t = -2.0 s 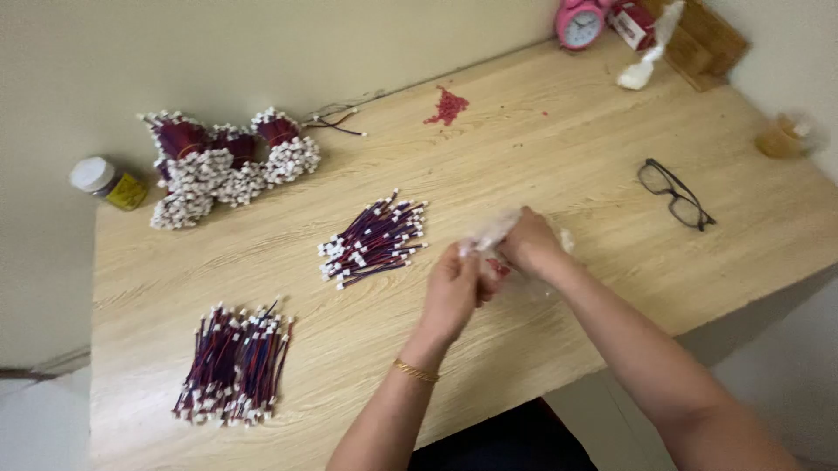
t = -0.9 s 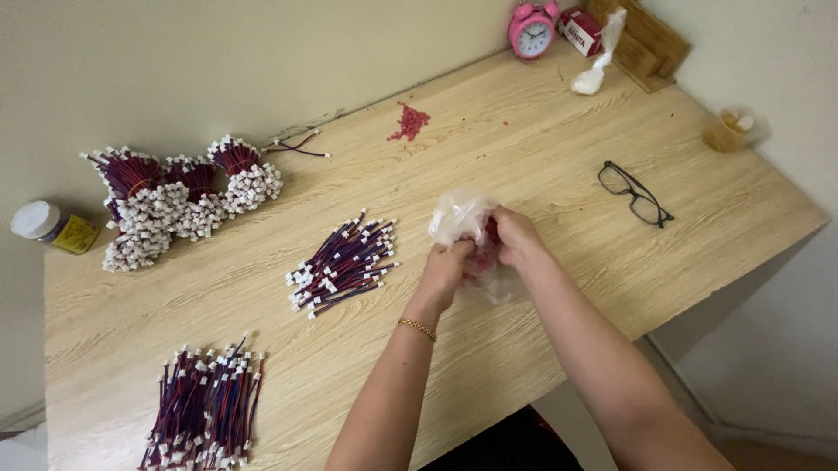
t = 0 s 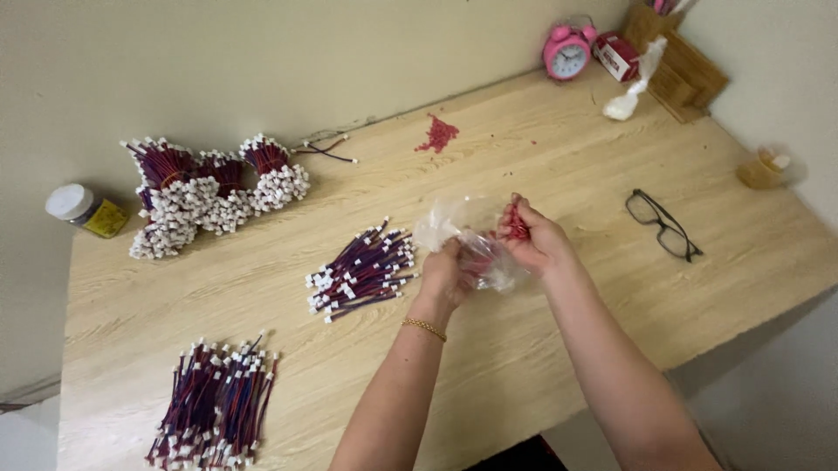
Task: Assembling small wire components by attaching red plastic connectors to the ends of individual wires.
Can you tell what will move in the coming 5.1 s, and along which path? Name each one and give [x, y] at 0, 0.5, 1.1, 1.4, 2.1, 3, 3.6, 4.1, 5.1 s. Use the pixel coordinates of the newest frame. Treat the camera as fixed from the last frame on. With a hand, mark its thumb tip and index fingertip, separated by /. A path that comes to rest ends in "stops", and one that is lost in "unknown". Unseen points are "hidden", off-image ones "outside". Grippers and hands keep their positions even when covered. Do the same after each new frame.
clear plastic bag of red connectors: [469, 242] [373, 155] [370, 142] [361, 153] stops
handful of red plastic connectors: [517, 226] [522, 239] [491, 242] [507, 251] stops
red and blue wire with white plugs: hidden hidden hidden hidden [366, 299] [363, 305] [383, 319] [420, 324] [407, 335]
left hand: [457, 241]/[462, 249] [365, 153]/[370, 159] [368, 163]/[340, 159] [335, 268]/[316, 248] [342, 314]/[324, 295] [341, 308]/[329, 302] [381, 340]/[369, 331] [380, 349]/[377, 335] [376, 349]/[376, 337]
right hand: [517, 200]/[512, 196] [522, 213]/[518, 210] [491, 224]/[487, 226] [505, 211]/[495, 208] [540, 280]/[527, 270] [517, 293]/[521, 291] [428, 337]/[423, 328] [398, 351]/[396, 335] [415, 344]/[408, 335]

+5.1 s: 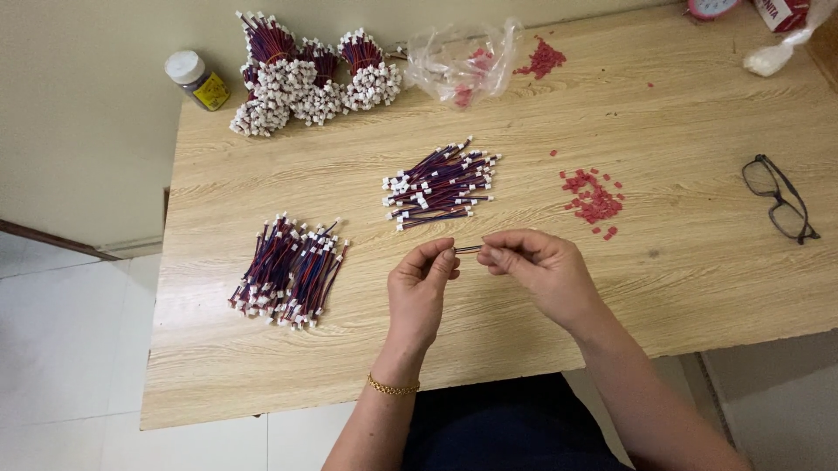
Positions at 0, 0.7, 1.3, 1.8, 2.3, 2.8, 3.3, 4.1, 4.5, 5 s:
red and blue wire with white plugs: [482, 247] [482, 253] [506, 251] [466, 273] [469, 286] [472, 312] [458, 279] stops
left hand: [449, 253]/[450, 243] [450, 256]/[445, 243] [456, 269]/[448, 252] [455, 272]/[451, 252] [461, 285]/[456, 258] [471, 316]/[469, 283] [449, 280]/[445, 255] [453, 274]/[446, 250] stops
right hand: [492, 253]/[486, 244] [464, 269]/[469, 254] [460, 273]/[465, 267] [458, 280]/[454, 271] [464, 289]/[459, 282] [469, 326]/[467, 314] [458, 283]/[455, 275] stops

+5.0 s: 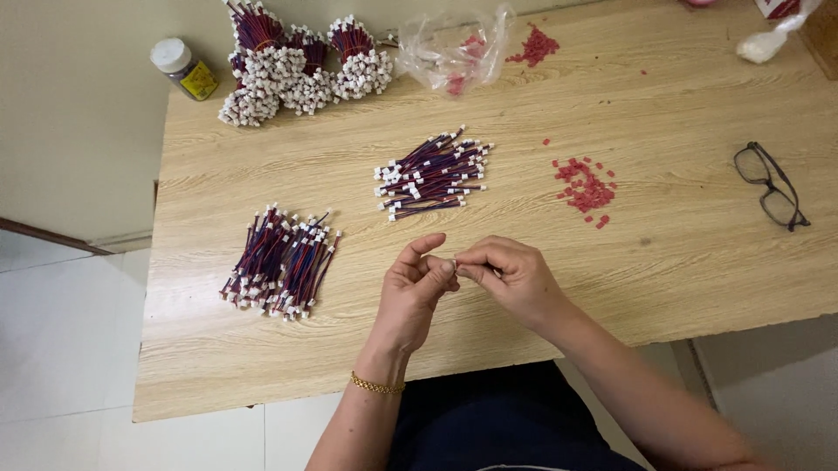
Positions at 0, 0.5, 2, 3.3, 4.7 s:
red and blue wire with white plugs: [458, 264] [461, 293] [470, 268] stops
red and blue wire with white plugs: hidden hidden [448, 224] [493, 246] [462, 274]
left hand: [450, 266]/[442, 237] [457, 294]/[452, 260] [427, 248]/[419, 242] [449, 255]/[449, 244] [450, 278]/[445, 253]
right hand: [457, 265]/[453, 260] [455, 296]/[455, 290] [586, 224]/[589, 218] [471, 261]/[469, 245] [458, 283]/[451, 272]

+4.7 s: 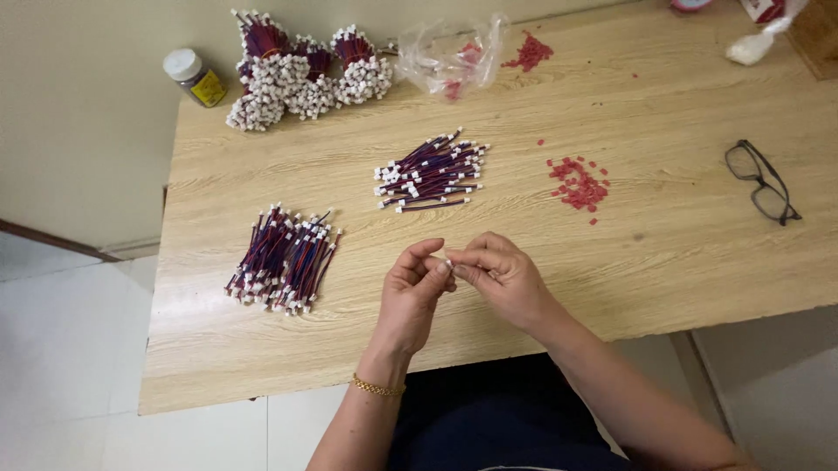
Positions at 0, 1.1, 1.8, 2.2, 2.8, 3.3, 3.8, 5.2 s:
red and blue wire with white plugs: [433, 205] [436, 204] [436, 224] [443, 226] [470, 219] [485, 224] [479, 237] [466, 242]
left hand: [446, 266]/[441, 243] [406, 218]/[400, 205] [415, 239]/[411, 238] [419, 250]/[419, 244] [445, 250]/[442, 239] [442, 254]/[436, 239] [440, 266]/[435, 242] [439, 258]/[431, 228]
right hand: [453, 269]/[446, 258] [586, 225]/[600, 215] [597, 226]/[598, 220] [594, 235]/[603, 218] [544, 230]/[546, 220] [454, 257]/[450, 245] [445, 266]/[440, 260] [444, 255]/[441, 247]

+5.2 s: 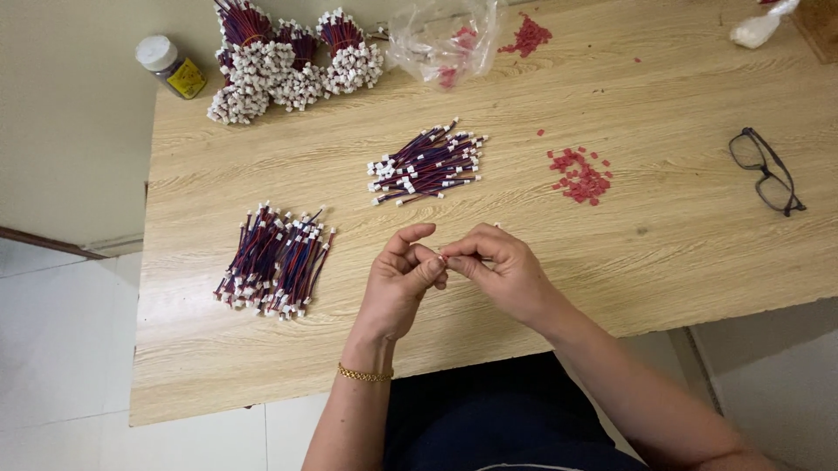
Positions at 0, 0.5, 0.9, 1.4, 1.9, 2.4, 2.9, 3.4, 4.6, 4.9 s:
red and blue wire with white plugs: [469, 243] [472, 246] [474, 269] [472, 254] [479, 246] stops
red and blue wire with white plugs: hidden hidden hidden hidden [409, 199] [413, 197] [455, 213] [461, 220] [480, 217] [474, 216]
left hand: [441, 261]/[431, 229] [443, 263]/[434, 227] [460, 292]/[455, 250] [453, 279]/[446, 242] [408, 206]/[403, 200] [394, 210]/[394, 207] [414, 225]/[414, 222] [425, 237]/[424, 229] [440, 239]/[440, 227] [434, 239]/[435, 229]
right hand: [447, 259]/[443, 251] [452, 262]/[444, 255] [454, 289]/[455, 283] [446, 273]/[446, 269] [530, 216]/[528, 209] [593, 221]/[599, 215] [620, 204]/[613, 207] [601, 224]/[609, 223] [509, 230]/[505, 217] [471, 235]/[463, 225]

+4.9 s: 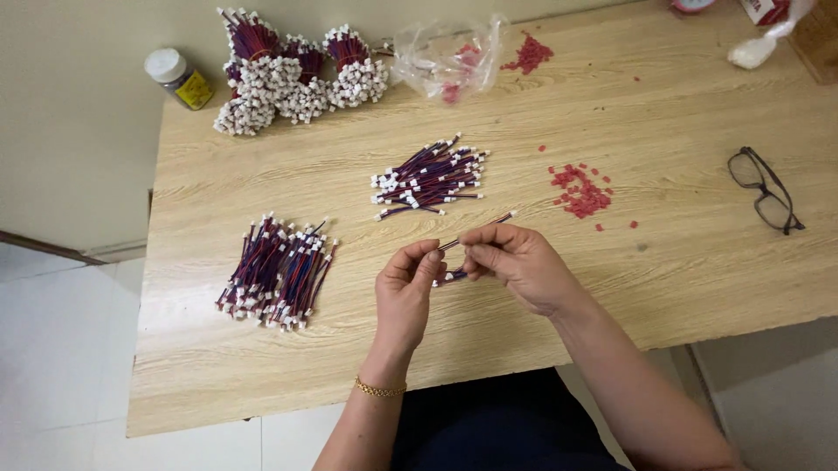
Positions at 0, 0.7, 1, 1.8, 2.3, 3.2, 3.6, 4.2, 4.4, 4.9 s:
red and blue wire with white plugs: [474, 232] [478, 235] [478, 229] [451, 254] [468, 242] [461, 254] stops
left hand: [434, 254]/[435, 244] [432, 255]/[433, 245] [431, 251]/[428, 238] [437, 260]/[430, 241] [441, 256]/[432, 236] [451, 276]/[447, 248] [426, 268]/[425, 261] [420, 208]/[415, 199] [416, 201]/[412, 200] [405, 211]/[400, 203]
right hand: [471, 250]/[463, 240] [454, 260]/[456, 239] [448, 255]/[442, 242] [446, 262]/[442, 252] [448, 261]/[448, 251] [452, 276]/[452, 269] [535, 241]/[533, 222] [626, 240]/[631, 230] [625, 245]/[628, 232] [595, 230]/[601, 227]

